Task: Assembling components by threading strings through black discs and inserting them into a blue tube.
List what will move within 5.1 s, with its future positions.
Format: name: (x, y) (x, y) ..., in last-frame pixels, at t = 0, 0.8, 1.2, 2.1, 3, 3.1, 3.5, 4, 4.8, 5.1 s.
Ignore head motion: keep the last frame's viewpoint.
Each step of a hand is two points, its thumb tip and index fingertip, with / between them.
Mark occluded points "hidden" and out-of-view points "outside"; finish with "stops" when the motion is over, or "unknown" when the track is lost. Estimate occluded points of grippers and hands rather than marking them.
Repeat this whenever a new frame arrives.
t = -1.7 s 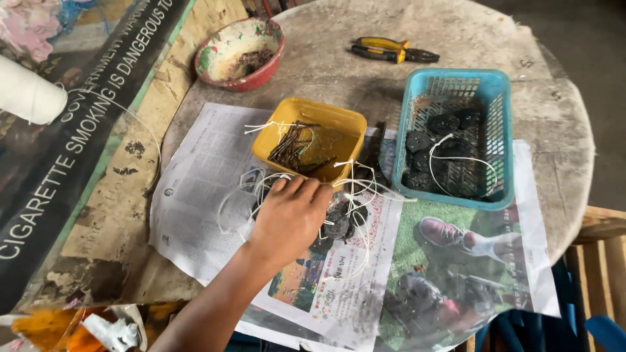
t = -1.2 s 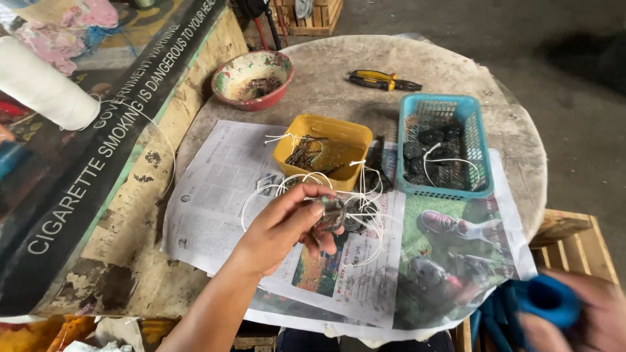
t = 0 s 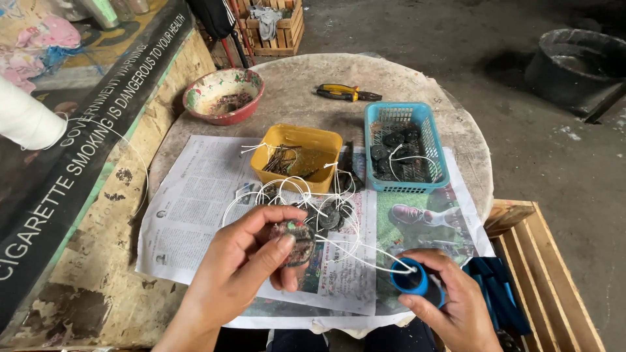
black disc with green and pink specks and white string: (292, 242) (289, 258) (322, 287) (344, 227) (380, 246) (381, 247) (386, 246) (397, 234) (481, 218) (489, 221)
blue plastic tube: (415, 280) (393, 266) (382, 270) (374, 256) (379, 267) (379, 267) (376, 271) (381, 264) (449, 258) (447, 256)
left hand: (291, 242)/(305, 221) (293, 259)/(305, 239) (329, 286)/(345, 272) (354, 228)/(358, 210) (379, 233)/(384, 227) (379, 226)/(384, 230) (380, 215)/(376, 239) (381, 218)/(392, 228) (403, 300)/(419, 290) (386, 281)/(392, 272)
right hand: (403, 293)/(403, 257) (388, 281)/(390, 243) (384, 279)/(379, 246) (370, 269)/(373, 245) (380, 272)/(403, 220) (380, 269)/(403, 219) (384, 267)/(402, 219) (393, 266)/(393, 238) (491, 242)/(470, 221) (494, 243)/(480, 223)

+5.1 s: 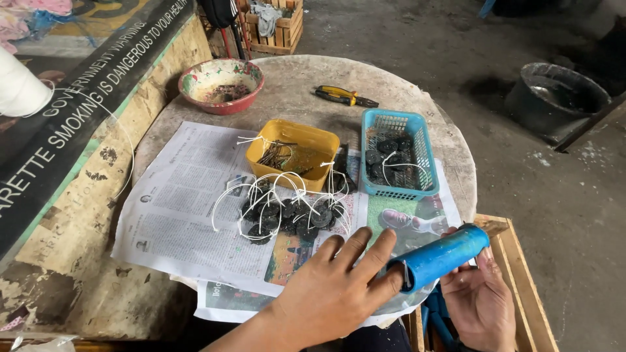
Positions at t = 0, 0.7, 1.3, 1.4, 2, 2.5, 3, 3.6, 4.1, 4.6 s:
black disc with green and pink specks and white string: (475, 230) (477, 237) hidden hidden hidden hidden (359, 280) (388, 268) hidden hidden
blue plastic tube: (438, 258) (432, 255) (401, 250) (400, 249) (392, 281) (419, 261) (379, 292) (412, 260) (415, 260) (423, 260)
left hand: (384, 276)/(390, 268) (381, 252)/(376, 252) (407, 221)/(396, 224) (410, 219)/(400, 225) (415, 263)/(392, 256) (429, 231)/(417, 224) (276, 153)/(274, 153) (316, 156)/(315, 154) (406, 254)/(393, 259) (399, 258)/(399, 266)
right hand: (479, 250)/(467, 231) (475, 256)/(471, 237) (421, 257)/(407, 250) (419, 258)/(395, 248) (411, 270)/(401, 259) (426, 276)/(422, 274) (401, 311)/(390, 300) (430, 266)/(418, 264) (437, 255)/(425, 256) (442, 258)/(429, 257)

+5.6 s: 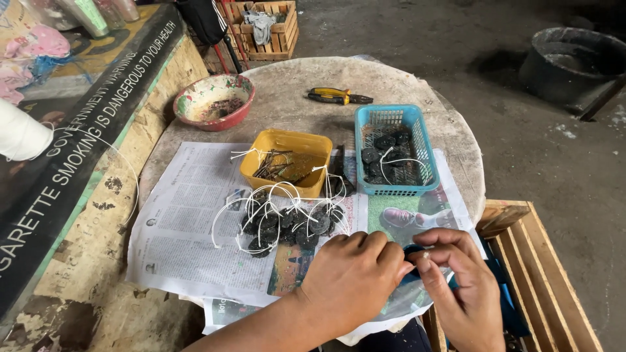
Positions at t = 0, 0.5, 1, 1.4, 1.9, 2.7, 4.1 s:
blue plastic tube: (413, 262) (403, 266) (400, 268) (400, 269) (395, 272) (390, 274) (376, 304)
small rusty nail: hidden (391, 267) (390, 270) (391, 269) (390, 272) (388, 277) (377, 321)
left hand: (410, 263)/(384, 265) (375, 263)/(382, 297) (373, 266)/(388, 298) (377, 274)/(381, 300) (376, 272)/(370, 301) (377, 279)/(360, 308) (367, 323)/(358, 324)
right hand: (421, 261)/(412, 265) (399, 283)/(409, 238) (398, 282)/(397, 246) (404, 287)/(400, 236) (413, 277)/(402, 257) (399, 289)/(395, 267) (389, 334)/(386, 293)

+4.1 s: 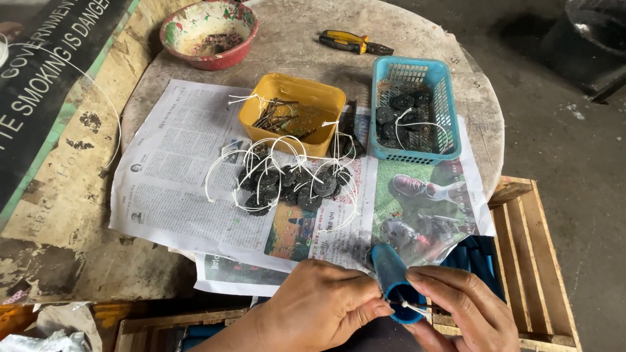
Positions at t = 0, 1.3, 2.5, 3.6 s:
black disc with green and pink specks and white string: (372, 255) (356, 249) (381, 247) (391, 248)
blue plastic tube: (396, 283) (401, 258) (386, 257) (387, 260)
left hand: (388, 304)/(373, 301) (367, 273)/(356, 228) (367, 270)/(366, 227) (363, 258)/(369, 228)
right hand: (406, 315)/(409, 272) (402, 272)/(423, 227) (377, 268)/(388, 220) (384, 272)/(383, 223)

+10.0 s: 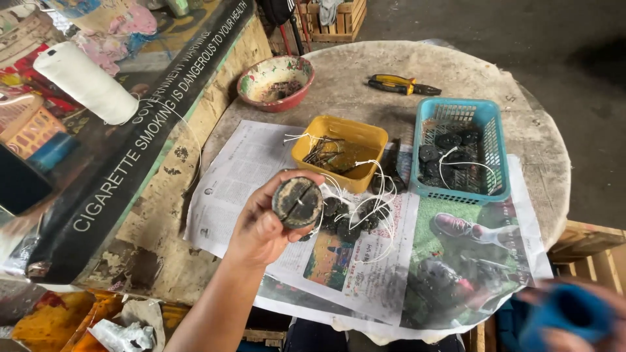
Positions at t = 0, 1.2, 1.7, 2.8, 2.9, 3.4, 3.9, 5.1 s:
black and tan grooved disc with white string: (297, 201) (354, 267) outside (403, 297) (401, 297) (402, 295) (434, 292) (423, 304)
blue plastic tube: (565, 319) outside (445, 315) (428, 317) (428, 314) (425, 319) (415, 303) (417, 275)
left hand: (277, 222)/(316, 185) (321, 303)/(374, 230) outside/(350, 343) (388, 296)/(409, 270) (395, 315)/(406, 266) (402, 325)/(408, 270) (409, 332)/(410, 265) (421, 253)/(421, 253)
right hand: (535, 323)/(544, 277) outside/(387, 318) (435, 317)/(434, 278) (402, 324)/(419, 277) (403, 318)/(416, 278) (399, 319)/(415, 276) (421, 317)/(441, 289) (434, 294)/(435, 271)

